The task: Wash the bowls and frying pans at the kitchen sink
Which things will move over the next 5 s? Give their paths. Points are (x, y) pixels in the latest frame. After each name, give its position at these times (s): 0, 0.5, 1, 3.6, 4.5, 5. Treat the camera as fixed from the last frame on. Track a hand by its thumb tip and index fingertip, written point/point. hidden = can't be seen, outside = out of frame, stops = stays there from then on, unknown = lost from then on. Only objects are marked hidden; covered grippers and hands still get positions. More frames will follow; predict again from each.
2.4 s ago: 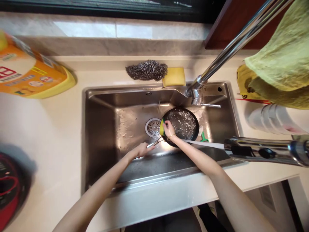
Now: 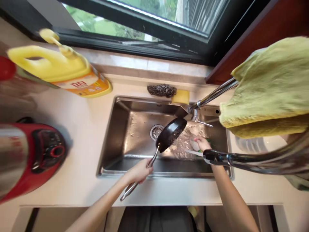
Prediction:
black frying pan with steel handle: (171, 135) (150, 133) (138, 140) hidden outside outside
green and yellow sponge: (197, 147) (208, 161) hidden hidden hidden hidden
left hand: (153, 169)/(153, 167) (118, 193)/(119, 188) (91, 216)/(94, 207) unknown

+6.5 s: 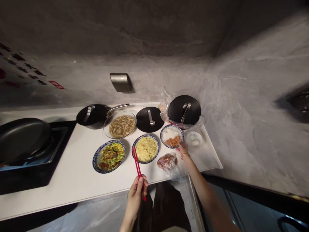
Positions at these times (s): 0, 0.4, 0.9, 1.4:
pair of red chopsticks: (139, 171) (146, 170) (118, 184) hidden
small white bowl with eggs: (194, 140) (195, 140) (179, 154) outside
left hand: (143, 178)/(146, 179) (150, 173)/(153, 176) (143, 169)/(148, 163) outside
right hand: (179, 144)/(179, 142) (195, 145)/(195, 146) (182, 161)/(182, 153) outside

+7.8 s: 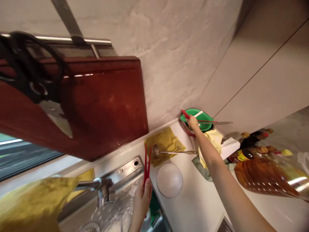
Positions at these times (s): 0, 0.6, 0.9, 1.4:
pair of red chopsticks: (147, 168) (159, 145) stops
left hand: (151, 175)/(152, 181) (162, 151)/(161, 156) (163, 152)/(163, 157) (163, 153)/(162, 159)

